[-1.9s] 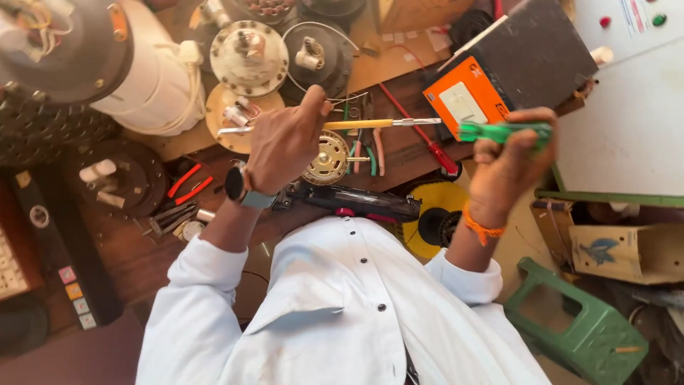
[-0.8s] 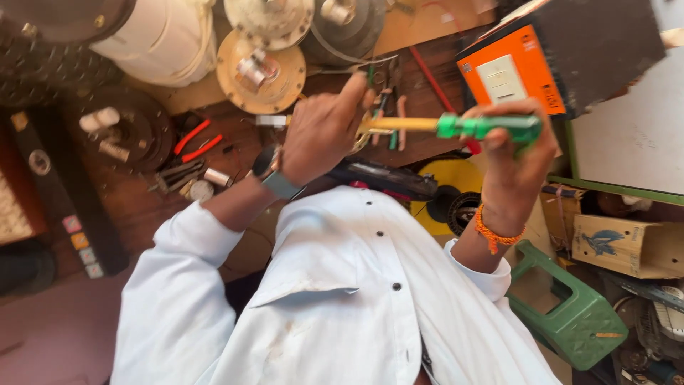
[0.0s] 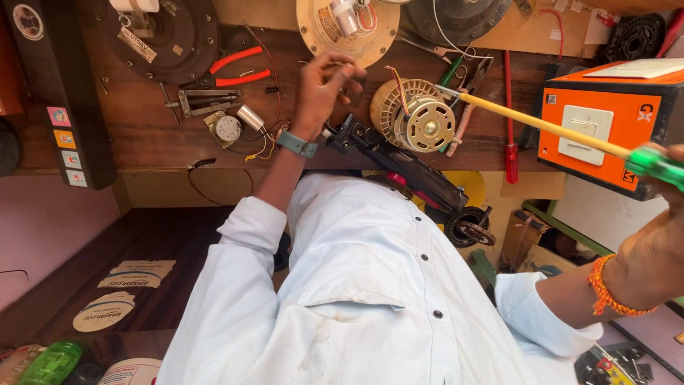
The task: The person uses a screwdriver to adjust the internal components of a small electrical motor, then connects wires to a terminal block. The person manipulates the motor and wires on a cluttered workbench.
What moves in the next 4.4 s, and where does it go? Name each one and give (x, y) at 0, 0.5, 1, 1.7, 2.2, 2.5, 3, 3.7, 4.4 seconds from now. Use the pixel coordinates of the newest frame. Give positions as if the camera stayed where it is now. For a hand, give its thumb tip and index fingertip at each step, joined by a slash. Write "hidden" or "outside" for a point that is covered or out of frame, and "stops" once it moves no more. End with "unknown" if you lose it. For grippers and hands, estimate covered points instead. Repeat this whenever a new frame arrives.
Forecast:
long screwdriver with green handle and yellow shaft: (588, 140) (566, 135) (564, 121) (530, 123) (551, 119) (547, 121) (551, 114) (559, 126) (553, 112)
left hand: (349, 64)/(352, 58) (401, 81)/(403, 72) (405, 86)/(412, 79) (408, 90)/(417, 87) (412, 86)/(418, 81) (418, 85)/(422, 82) (412, 84)/(417, 81) (405, 89)/(416, 64) (413, 85)/(416, 78)
right hand: outside/(658, 170) (663, 180)/(638, 159) (655, 170)/(635, 148) (591, 141)/(606, 132) (611, 138)/(629, 118) (605, 137)/(619, 123) (603, 127)/(628, 117) (614, 146)/(657, 108) (618, 119)/(635, 99)

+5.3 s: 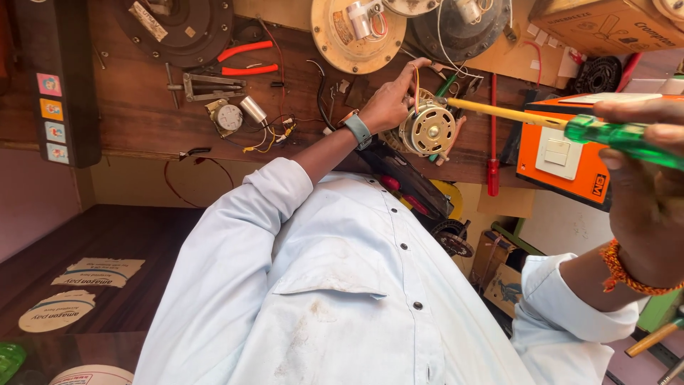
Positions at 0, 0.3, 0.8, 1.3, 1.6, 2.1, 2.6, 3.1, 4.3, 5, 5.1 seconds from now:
long screwdriver with green handle and yellow shaft: (561, 125) (445, 119) (415, 110) (588, 171) (588, 163) (582, 147) (582, 156) (553, 155) (585, 116) (568, 124) (576, 117)
small brass-coloured electric motor: (426, 127) (426, 131) (428, 111) (423, 134) (423, 136) (423, 137) (422, 136) (422, 135) (428, 134) (422, 130) (420, 130)
left hand: (413, 101)/(429, 58) (416, 99)/(429, 52) (414, 107)/(425, 64) (415, 108)/(426, 104) (408, 106)/(424, 104) (408, 108)/(424, 107) (408, 107)/(423, 107) (412, 107)/(424, 105) (419, 104)/(421, 87) (409, 105)/(417, 47) (406, 104)/(416, 48)
right hand: (586, 140)/(609, 119) (551, 136)/(546, 122) (402, 143)/(393, 126) outside outside/(681, 181) (664, 189)/(646, 177) (662, 200)/(655, 176) (591, 173)/(628, 158) (631, 122)/(653, 120) (587, 137)/(662, 125) (600, 127)/(677, 111)

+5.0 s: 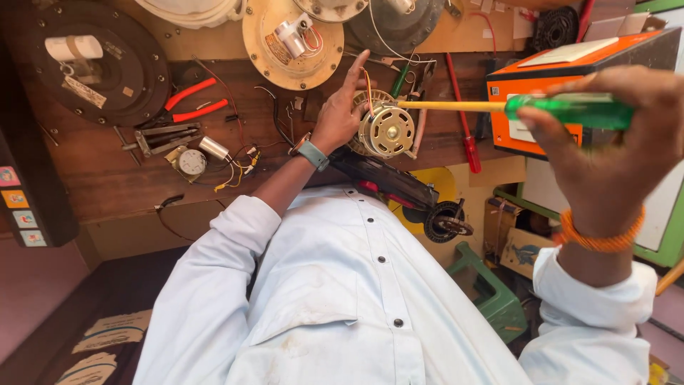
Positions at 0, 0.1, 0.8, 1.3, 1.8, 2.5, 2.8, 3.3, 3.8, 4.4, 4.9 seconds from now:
long screwdriver with green handle and yellow shaft: (508, 107) (514, 98) (497, 114) (494, 102) (487, 112) (496, 109) (491, 118) (498, 110) (498, 91) (499, 105) (493, 107)
left hand: (368, 105)/(359, 49) (365, 105)/(359, 49) (361, 102)/(360, 68) (386, 123)/(360, 60) (388, 120)/(359, 55) (387, 119)/(351, 56) (385, 118)/(352, 59) (387, 122)/(349, 60) stops
right hand: (529, 116)/(596, 91) (539, 104)/(608, 74) (529, 118)/(558, 92) (511, 99)/(562, 86) (518, 85)/(563, 65) (524, 119)/(563, 90) (505, 134)/(534, 113) (523, 117)/(566, 81) (533, 105)/(564, 76) (537, 92)/(590, 66) (518, 107)/(557, 78)

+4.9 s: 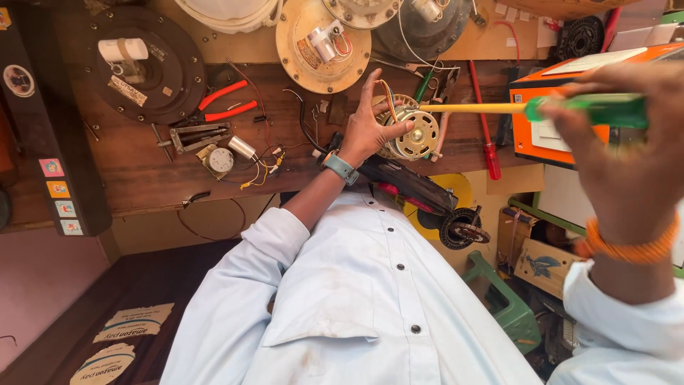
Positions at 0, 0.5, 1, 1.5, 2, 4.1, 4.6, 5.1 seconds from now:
left hand: (413, 125)/(375, 68) (411, 123)/(378, 79) (411, 125)/(377, 81) (411, 124)/(379, 82) (410, 123)/(378, 84) (126, 116)/(106, 108) (46, 139)/(53, 125) (129, 114)/(122, 115)
right hand: (553, 109)/(594, 81) (564, 95)/(610, 66) (563, 107)/(597, 79) (562, 109)/(600, 81) (554, 103)/(603, 63) unknown

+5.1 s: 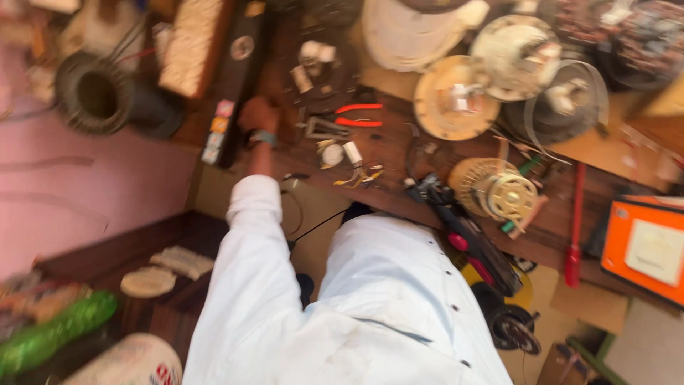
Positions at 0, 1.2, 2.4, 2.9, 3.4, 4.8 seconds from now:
long screwdriver with green handle and yellow shaft: hidden (526, 255) (537, 222) (537, 233) hidden (553, 298)
small metal nut: hidden hidden (402, 230) (419, 233) hidden hidden
left hand: (276, 102)/(271, 100) (505, 234)/(503, 238) (396, 218)/(409, 211) (390, 215)/(429, 214) (424, 204)/(457, 200) (522, 263)/(522, 251)
right hand: (651, 336)/(682, 328) (506, 258)/(522, 243) (515, 210)/(519, 207) (511, 210)/(522, 211) (461, 252)/(464, 244) (530, 254)/(525, 254)

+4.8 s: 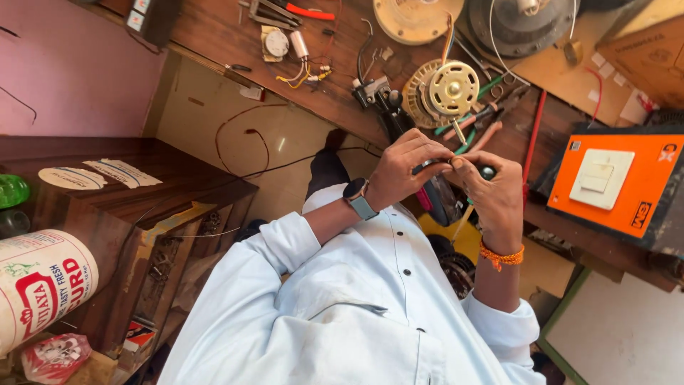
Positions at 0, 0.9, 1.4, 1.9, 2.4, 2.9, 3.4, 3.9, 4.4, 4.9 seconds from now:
long screwdriver with green handle and yellow shaft: (471, 206) (530, 278) (557, 287) (656, 196) (637, 77) (642, 73) (646, 79) (591, 46) (604, 52) (589, 31)
small brass-coloured electric motor: (446, 91) (446, 91) (470, 67) (476, 64) (480, 61) stops
left hand: (447, 169)/(448, 155) (408, 99)/(414, 100) (429, 56)/(435, 57) (434, 82)/(437, 83) (444, 86)/(444, 87) (451, 90)/(449, 91) (451, 87)/(450, 91) (448, 87)/(453, 90) (449, 87)/(450, 89) (449, 86)/(430, 68)
right hand: (455, 158)/(452, 161) (566, 239)/(556, 237) (637, 303)/(623, 278) outside outside outside outside outside/(663, 9) outside outside

